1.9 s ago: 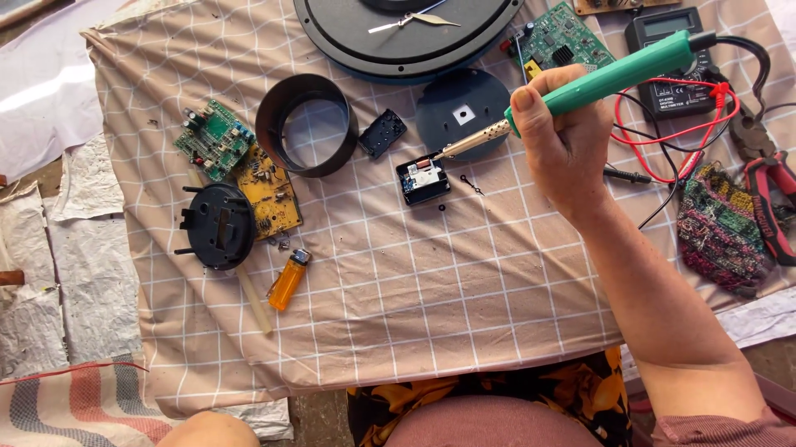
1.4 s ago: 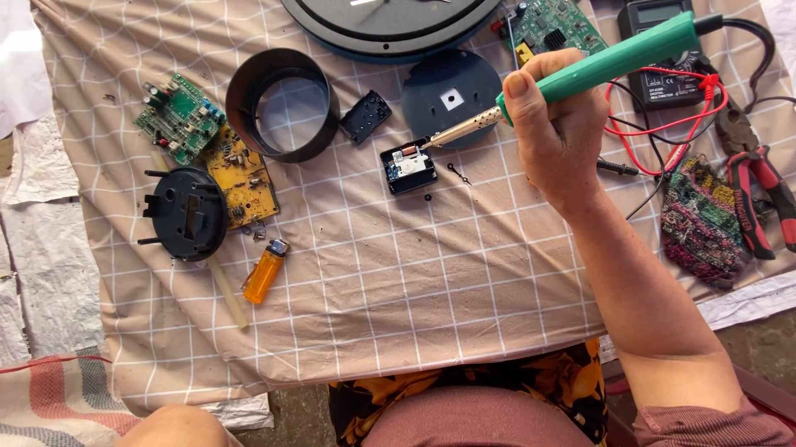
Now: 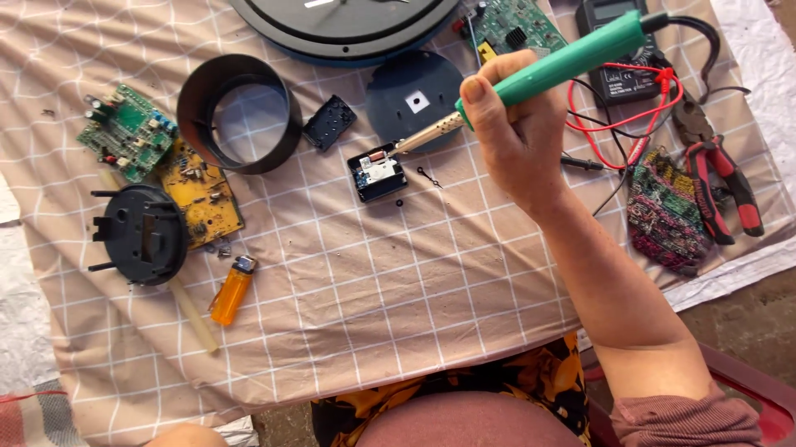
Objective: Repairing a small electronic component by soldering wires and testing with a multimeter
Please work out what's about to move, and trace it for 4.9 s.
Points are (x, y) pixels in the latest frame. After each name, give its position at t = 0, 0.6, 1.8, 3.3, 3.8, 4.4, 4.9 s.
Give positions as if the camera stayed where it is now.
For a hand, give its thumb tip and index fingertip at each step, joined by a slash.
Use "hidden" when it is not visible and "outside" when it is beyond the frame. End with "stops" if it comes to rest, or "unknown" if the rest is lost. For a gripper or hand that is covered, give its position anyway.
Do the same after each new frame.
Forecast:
green-handled soldering iron: (520, 87) (523, 81) (509, 81) (498, 88) (494, 89) (506, 83) (511, 79)
left hand: (334, 403)/(315, 373) (381, 199)/(349, 153) (387, 213)/(364, 154) stops
right hand: (469, 82)/(477, 95) (501, 61)/(491, 86) (487, 66)/(481, 92) (476, 76)/(471, 96) (470, 74)/(469, 95) (482, 66)/(478, 91) (485, 60)/(483, 86)

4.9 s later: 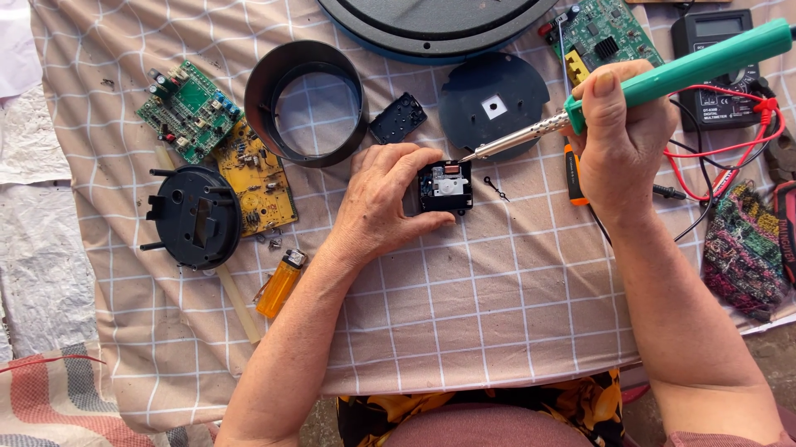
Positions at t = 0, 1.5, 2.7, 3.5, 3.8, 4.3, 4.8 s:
green-handled soldering iron: (627, 94) (626, 92) (637, 88) (624, 100) (630, 99) (639, 101) (644, 112)
right hand: (605, 71)/(586, 97) (606, 72)/(586, 100) (613, 66)/(593, 94) (601, 81)/(579, 109) (606, 82)/(582, 111) (617, 84)/(593, 110) (628, 90)/(600, 114)

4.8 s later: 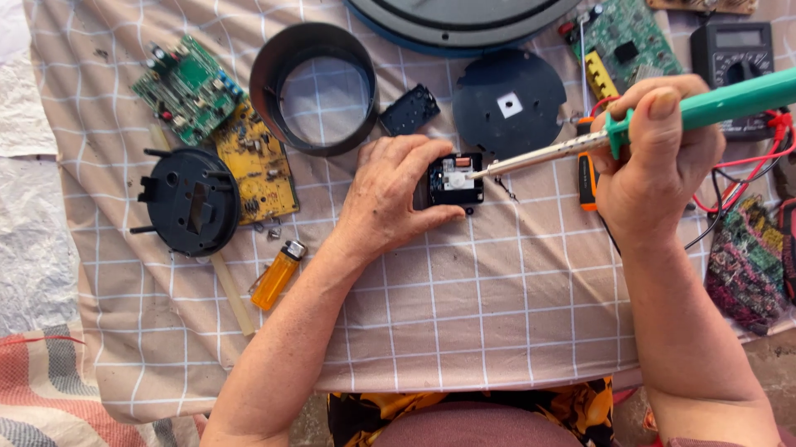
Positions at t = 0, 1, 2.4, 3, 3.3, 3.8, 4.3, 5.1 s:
green-handled soldering iron: (677, 115) (623, 139) (600, 148) (615, 150) (619, 150) (606, 151) (596, 156) (608, 153)
right hand: (665, 91)/(627, 115) (595, 125)/(575, 132) (553, 139)/(551, 140) (572, 142)/(562, 138) (573, 142)/(566, 134) (556, 144)/(553, 135) (545, 147)/(547, 143) (564, 146)/(559, 136)

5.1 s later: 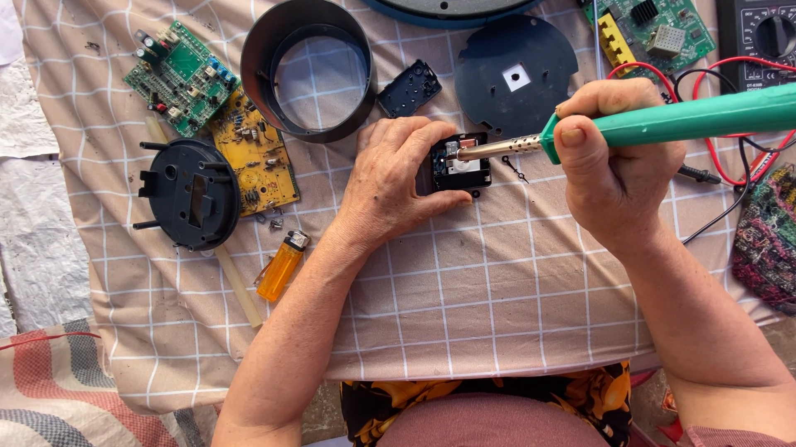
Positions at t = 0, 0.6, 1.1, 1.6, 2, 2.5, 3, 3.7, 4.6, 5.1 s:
right hand: (573, 123)/(569, 113) (582, 115)/(574, 112) (590, 114)/(578, 112) (579, 116)/(571, 113) (576, 119)/(569, 115) (582, 117)/(571, 114) (577, 116)/(569, 114) (577, 117)/(568, 116) (584, 109)/(573, 114) (577, 112)/(569, 114)

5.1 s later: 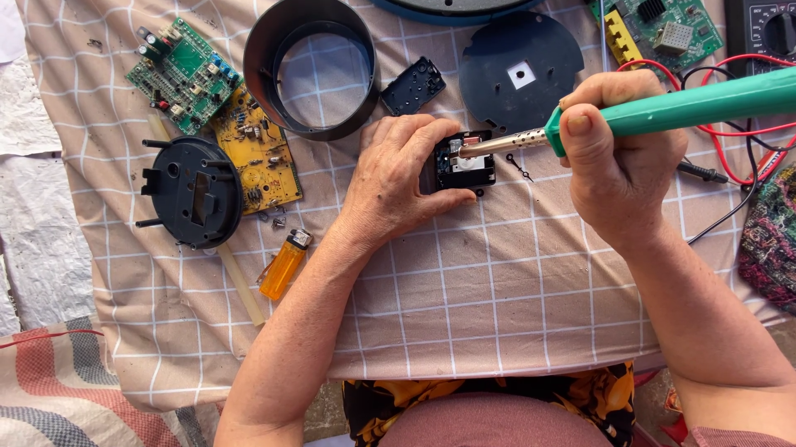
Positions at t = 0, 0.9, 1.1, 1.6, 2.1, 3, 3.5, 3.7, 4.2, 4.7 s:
green-handled soldering iron: (627, 118) (626, 123) (624, 123) (627, 121) (629, 118) (624, 123) (625, 122) (650, 116) (676, 87) (662, 87)
right hand: (583, 110)/(575, 112) (577, 115)/(569, 115) (574, 117)/(569, 118) (583, 112)/(574, 112) (587, 109)/(576, 112) (577, 113)/(573, 117) (575, 113)/(571, 116) (607, 104)/(598, 106) (649, 62)/(631, 85) (631, 64)/(617, 87)

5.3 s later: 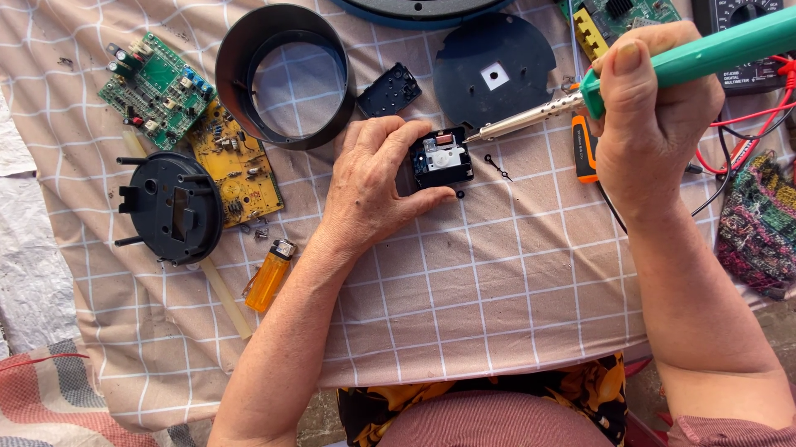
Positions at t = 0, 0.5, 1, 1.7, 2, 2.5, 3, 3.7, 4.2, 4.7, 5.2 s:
green-handled soldering iron: (654, 72) (634, 74) (653, 74) (645, 74) (642, 74) (665, 65) outside outside outside stops
red multimeter probe: hidden hidden hidden hidden hidden hidden (625, 116) (625, 116) (625, 116) (642, 75) (529, 89)
right hand: (630, 44)/(610, 74) (597, 53)/(590, 79) (625, 49)/(614, 75) (613, 51)/(604, 82) (612, 49)/(602, 82) (638, 44)/(612, 72) outside outside (626, 88)/(636, 91) (629, 71)/(637, 61) (556, 60)/(563, 62)

